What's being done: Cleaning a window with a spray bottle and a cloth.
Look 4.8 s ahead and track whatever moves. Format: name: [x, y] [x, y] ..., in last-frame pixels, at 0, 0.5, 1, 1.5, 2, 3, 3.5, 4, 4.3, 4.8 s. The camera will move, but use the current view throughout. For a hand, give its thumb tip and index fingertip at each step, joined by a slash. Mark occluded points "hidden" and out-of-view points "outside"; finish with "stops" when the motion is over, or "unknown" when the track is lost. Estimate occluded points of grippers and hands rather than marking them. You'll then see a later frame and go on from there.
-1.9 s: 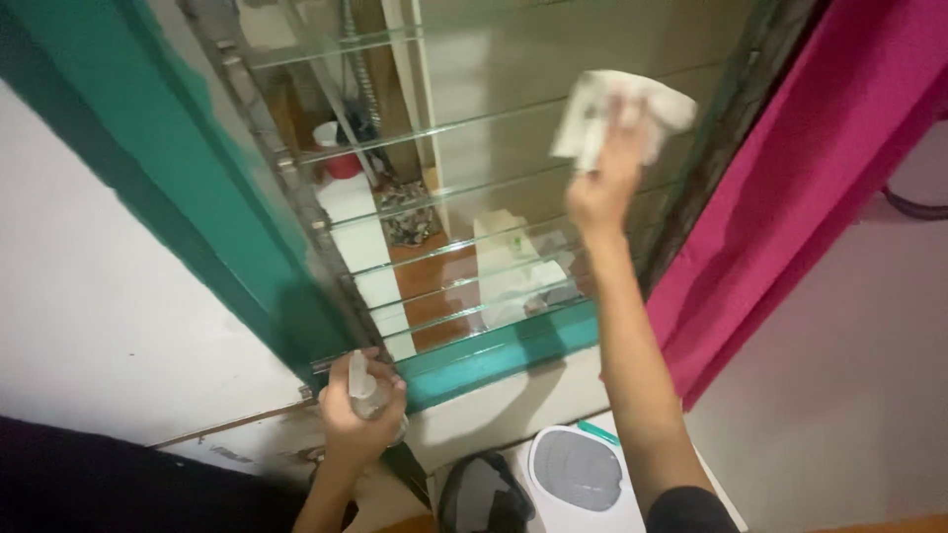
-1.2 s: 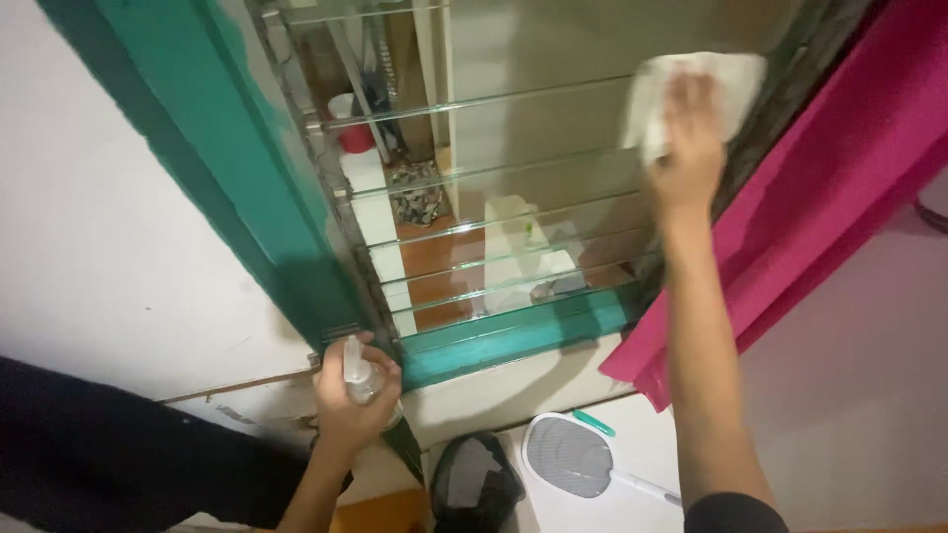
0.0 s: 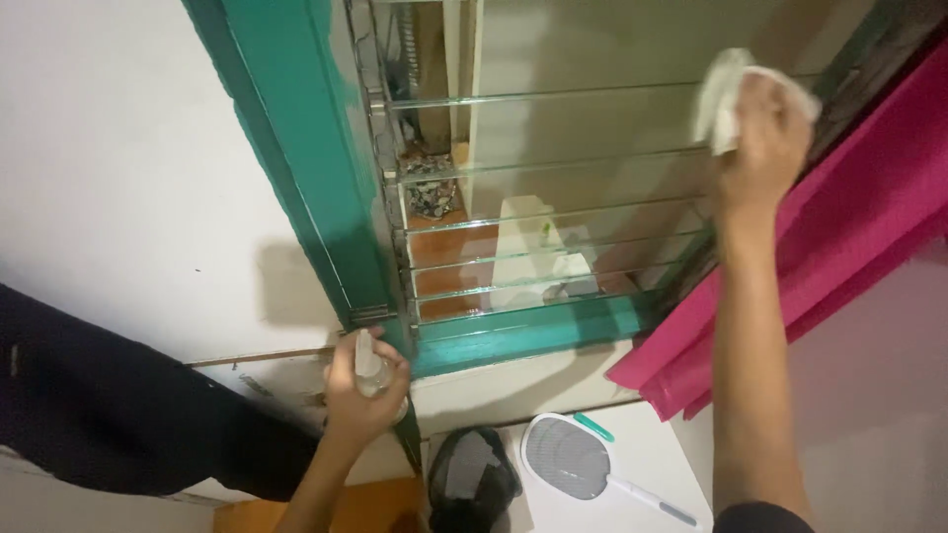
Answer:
small clear spray bottle: [373, 373] [409, 369] [412, 365] [401, 370] [454, 352] [650, 280] [553, 304] [464, 314] [441, 330] [458, 332]
white cleaning cloth: [745, 98] [520, 121] [780, 133] [742, 162] [629, 332] [646, 451] [626, 429] [631, 368] [615, 356] [611, 399]
left hand: [403, 363]/[377, 333] [443, 361]/[419, 328] [442, 359]/[421, 326] [431, 364]/[411, 338] [478, 354]/[467, 320] [661, 292]/[668, 267] [562, 306]/[562, 284] [478, 312]/[468, 288] [454, 325]/[444, 305] [478, 324]/[464, 320]
right hand: [721, 118]/[738, 77] [492, 163]/[487, 122] [729, 154]/[757, 112] [716, 176]/[755, 142] [667, 330]/[650, 310] [671, 458]/[655, 439] [650, 432]/[635, 415] [656, 376]/[644, 355] [643, 362]/[627, 341] [644, 407]/[628, 388]

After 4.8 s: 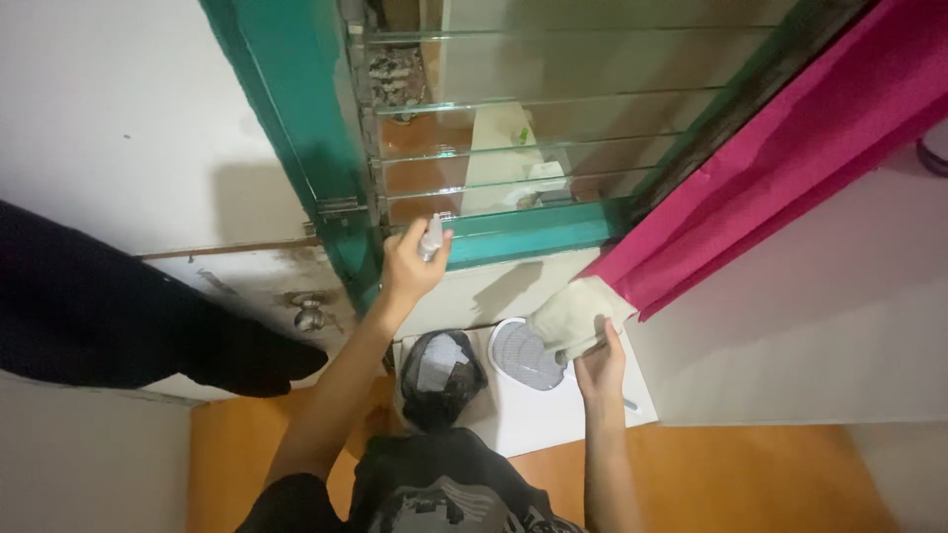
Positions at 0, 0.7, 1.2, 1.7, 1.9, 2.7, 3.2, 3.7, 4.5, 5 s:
small clear spray bottle: [430, 241] [522, 239] [566, 227] [633, 208] [639, 211] [598, 236] [534, 251] [476, 263] [419, 283] [475, 272]
white cleaning cloth: [579, 314] [603, 348] [619, 360] [622, 366] [625, 367] [606, 357] [594, 347] [568, 330] [542, 329] [553, 346]
left hand: [451, 233]/[436, 229] [542, 236]/[528, 215] [588, 229]/[574, 207] [654, 214]/[641, 196] [656, 217]/[644, 203] [608, 241]/[601, 226] [548, 254]/[539, 239] [485, 262]/[476, 253] [437, 274]/[422, 267] [489, 268]/[477, 262]
right hand: [610, 320]/[595, 303] [634, 359]/[620, 342] [649, 372]/[634, 354] [653, 380]/[637, 366] [656, 380]/[639, 365] [638, 364]/[621, 347] [623, 352]/[604, 339] [598, 331]/[583, 315] [574, 327]/[557, 314] [587, 346]/[571, 334]

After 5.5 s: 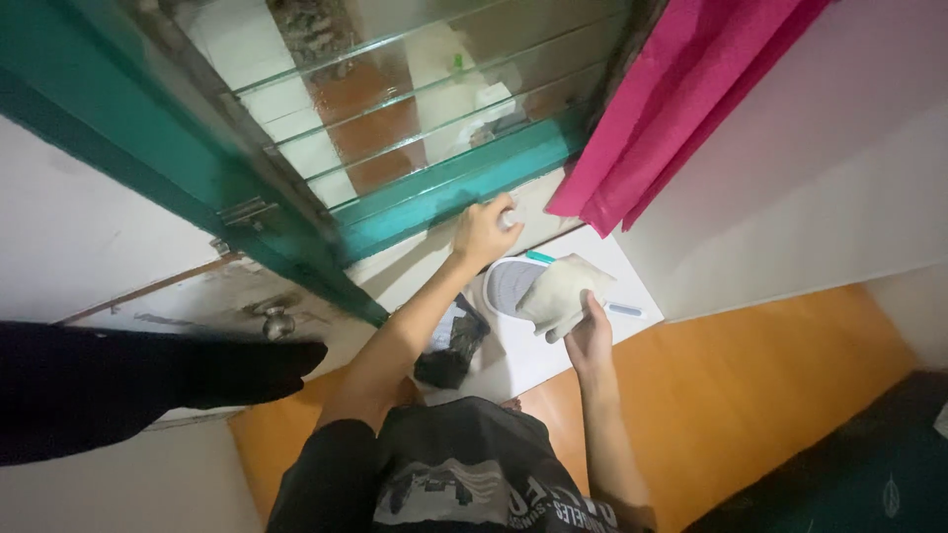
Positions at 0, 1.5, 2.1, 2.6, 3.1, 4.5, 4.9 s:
small clear spray bottle: [507, 219] [447, 209] [330, 280] [319, 264] [302, 251] [322, 278] [308, 286]
white cleaning cloth: [563, 293] [685, 149] outside outside outside [275, 60] [351, 55]
left hand: [520, 220]/[510, 204] [471, 208]/[456, 197] [352, 265]/[339, 258] [344, 250]/[332, 245] [330, 228]/[317, 223] [346, 256]/[335, 249] [332, 264]/[320, 256]
right hand: [591, 293]/[573, 283] [653, 167]/[665, 153] outside [531, 19]/outside [372, 50]/outside [295, 106]/[223, 60] [342, 104]/[298, 67]

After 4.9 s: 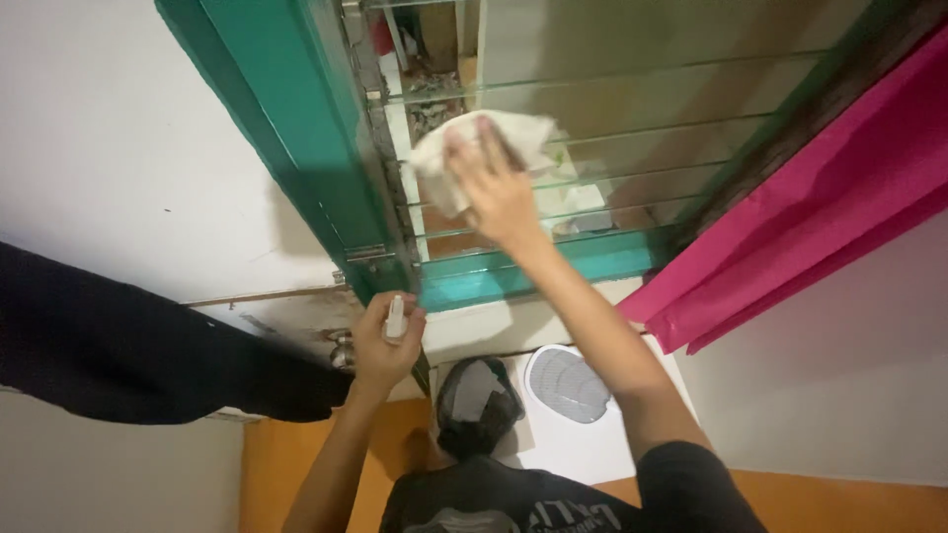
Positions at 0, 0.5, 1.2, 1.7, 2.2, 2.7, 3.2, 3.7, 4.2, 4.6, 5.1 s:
small clear spray bottle: [396, 324] [427, 308] [413, 310] [413, 312] [436, 300] [446, 305] [478, 296] [454, 300] [410, 312] stops
white cleaning cloth: [477, 154] [675, 132] [433, 208] [685, 153] [437, 185] [691, 179] [534, 209] [742, 149] [432, 201] [572, 211] [611, 187]
left hand: [419, 310]/[410, 302] [452, 297]/[443, 286] [437, 300]/[430, 289] [436, 300]/[429, 290] [459, 289]/[454, 281] [471, 294]/[463, 287] [500, 286]/[493, 281] [473, 289]/[468, 283] [430, 300]/[423, 291] [425, 303]/[421, 296] [425, 307]/[419, 298]
right hand: [460, 186]/[437, 157] [642, 158]/[660, 114] [436, 222]/[416, 195] [642, 171]/[685, 142] [440, 209]/[417, 177] [656, 192]/[673, 161] [523, 227]/[525, 194] [703, 147]/[695, 149] [431, 225]/[420, 185] [556, 232]/[556, 199] [584, 208]/[624, 179]

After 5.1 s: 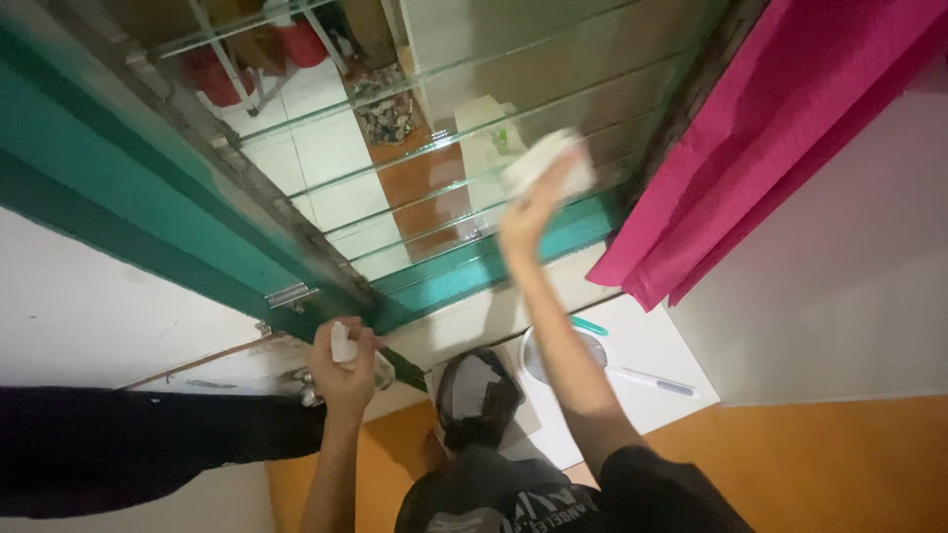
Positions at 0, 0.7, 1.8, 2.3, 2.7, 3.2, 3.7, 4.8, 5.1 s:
small clear spray bottle: [348, 348] [340, 353] [334, 350] [367, 335] [369, 335] [370, 337] [366, 341] [357, 360] [362, 359]
white cleaning cloth: [548, 166] [652, 138] [406, 255] [591, 188] [642, 169] [497, 192] [611, 156] [553, 188] [547, 189]
left hand: [366, 331]/[358, 323] [357, 334]/[348, 327] [353, 331]/[344, 325] [385, 320]/[378, 312] [393, 318]/[386, 310] [388, 322]/[382, 313] [385, 330]/[380, 319] [376, 343]/[370, 335] [381, 344]/[375, 336]
right hand: [525, 192]/[558, 155] [617, 148]/[634, 137] [405, 272]/[385, 251] [569, 206]/[572, 178] [635, 161]/[632, 150] [467, 219]/[479, 195] [575, 172]/[595, 149] [537, 211]/[529, 187] [519, 214]/[522, 184]

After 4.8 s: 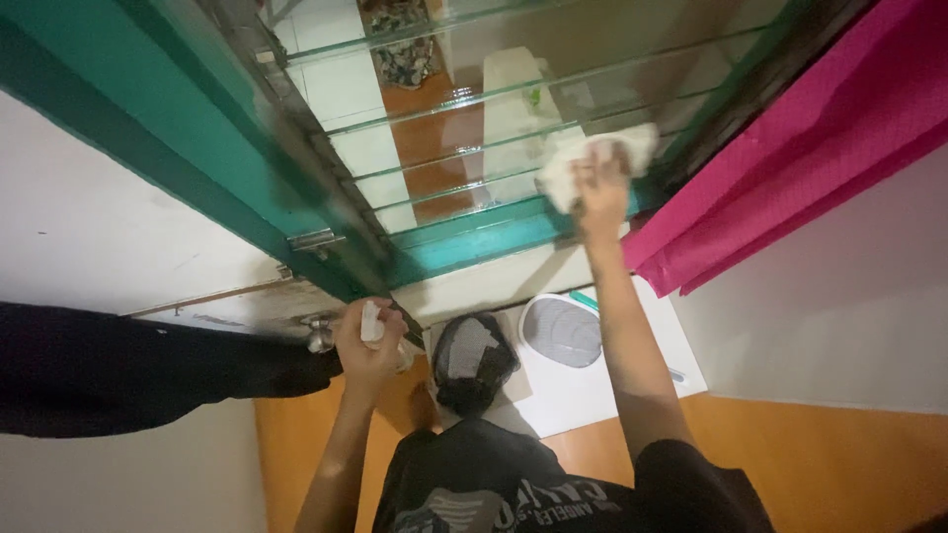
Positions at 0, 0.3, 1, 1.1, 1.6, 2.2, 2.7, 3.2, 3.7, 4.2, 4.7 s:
small clear spray bottle: [373, 329] [378, 328] [389, 315] [393, 317] [416, 309] [463, 335] [534, 320] [587, 262] [569, 266] [478, 295] [440, 302]
white cleaning cloth: [597, 163] [591, 164] [608, 160] [665, 128] [552, 161] [498, 313] [554, 308] [613, 364] [605, 360] [578, 344] [560, 335]
left hand: [394, 313]/[388, 303] [399, 314]/[393, 305] [410, 306]/[405, 296] [415, 306]/[410, 297] [433, 298]/[429, 296] [466, 303]/[465, 294] [557, 333]/[544, 292] [578, 277]/[592, 251] [562, 280]/[573, 255] [482, 308]/[482, 282] [446, 316]/[445, 287]
right hand: [575, 186]/[571, 158] [555, 187]/[566, 155] [581, 175]/[595, 145] [636, 144]/[668, 116] [524, 194]/[546, 154] [513, 316]/[492, 305] [562, 314]/[537, 301] [635, 371]/[620, 350] [630, 370]/[617, 351] [602, 349]/[586, 331] [584, 338]/[565, 323]

